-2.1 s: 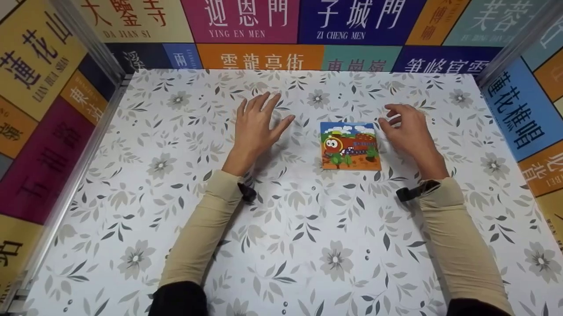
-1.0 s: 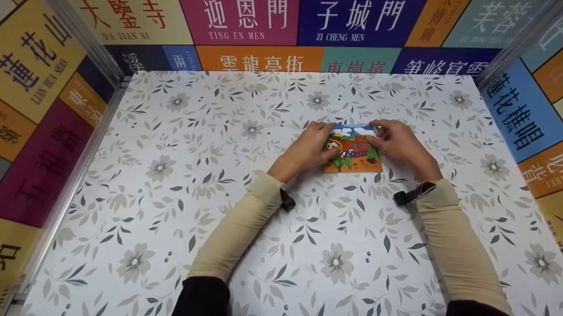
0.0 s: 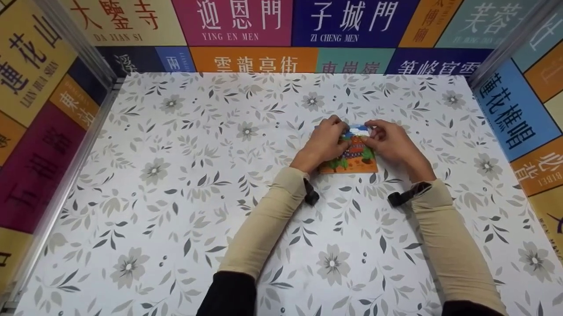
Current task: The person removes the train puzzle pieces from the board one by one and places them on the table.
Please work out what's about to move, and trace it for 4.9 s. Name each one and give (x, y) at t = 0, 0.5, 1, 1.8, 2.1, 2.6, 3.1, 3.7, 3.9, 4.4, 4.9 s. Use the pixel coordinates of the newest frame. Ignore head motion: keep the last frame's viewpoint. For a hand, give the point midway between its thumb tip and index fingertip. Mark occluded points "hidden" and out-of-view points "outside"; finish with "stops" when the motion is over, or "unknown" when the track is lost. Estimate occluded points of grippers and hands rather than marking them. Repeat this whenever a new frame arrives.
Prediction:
puzzle corner piece with cloud and red train roof: (360, 132) (360, 132) (360, 132) (360, 131) (360, 131) (357, 131) (357, 130) (336, 124) (331, 124) (312, 127) (305, 132)
left hand: (356, 132) (358, 133) (360, 136) (360, 129) (361, 132) (360, 130) (358, 129) (343, 121) (336, 120) (317, 123) (310, 128)

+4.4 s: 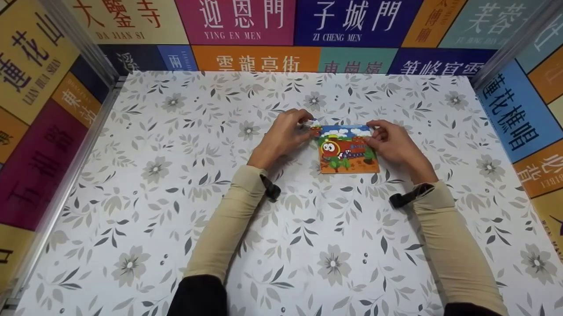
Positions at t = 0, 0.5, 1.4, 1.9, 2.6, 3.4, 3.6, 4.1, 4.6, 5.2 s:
left hand: (319, 123) (312, 128) (312, 127) (333, 132) (342, 134) (345, 136) (345, 134) stops

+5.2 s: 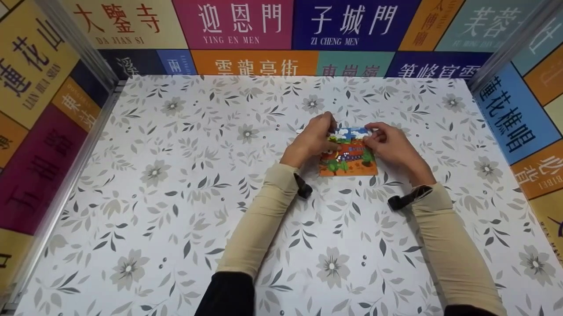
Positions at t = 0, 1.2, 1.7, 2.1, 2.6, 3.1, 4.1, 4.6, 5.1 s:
puzzle edge piece with sky and clouds: (342, 133) (344, 133) (344, 131) (333, 129) (304, 128) (286, 132) (286, 135) (286, 135) hidden
left hand: (344, 134) (349, 133) (347, 129) (336, 126) (308, 124) (288, 127) (287, 131) (287, 132) (308, 131)

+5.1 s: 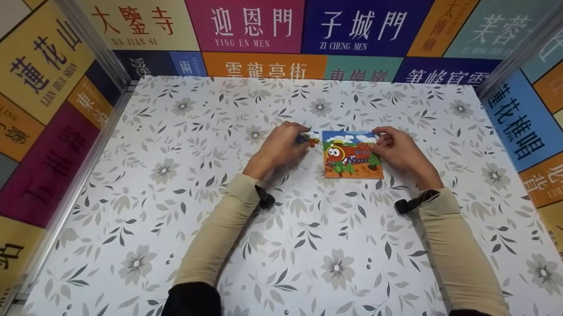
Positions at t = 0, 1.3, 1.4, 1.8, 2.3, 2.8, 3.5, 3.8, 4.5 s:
puzzle corner piece with cloud and train chimney: (332, 138) (332, 138) (332, 138) (332, 138) (336, 137) (337, 137) (332, 134) (322, 130) (294, 125)
left hand: (315, 133) (338, 143) (338, 144) (341, 140) (341, 137) (342, 135) (336, 130) (328, 127) (298, 122)

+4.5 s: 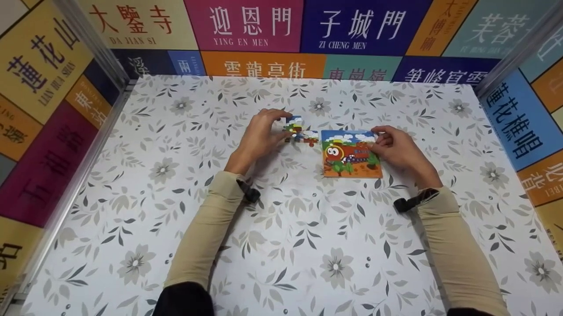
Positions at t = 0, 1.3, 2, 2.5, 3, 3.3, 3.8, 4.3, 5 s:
puzzle corner piece with cloud and train chimney: (293, 124) (274, 134) stops
left hand: (297, 121) (276, 130) (275, 132) (275, 132) (280, 127) (298, 130) (331, 141) (357, 153) (365, 155)

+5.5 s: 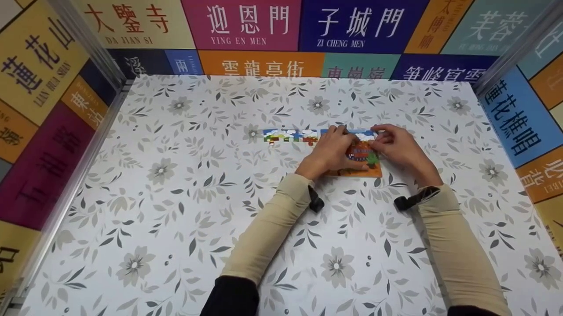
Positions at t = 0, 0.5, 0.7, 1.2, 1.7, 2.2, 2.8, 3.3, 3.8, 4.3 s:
puzzle piece with red train carriage: (366, 152) (366, 152) (366, 152) (368, 151) (367, 152) (367, 151) (367, 151) (366, 152) (364, 150) (346, 143)
left hand: (368, 153) (370, 149) (371, 153) (373, 150) (370, 152) (372, 150) (370, 149) (371, 148) (370, 149) (353, 144)

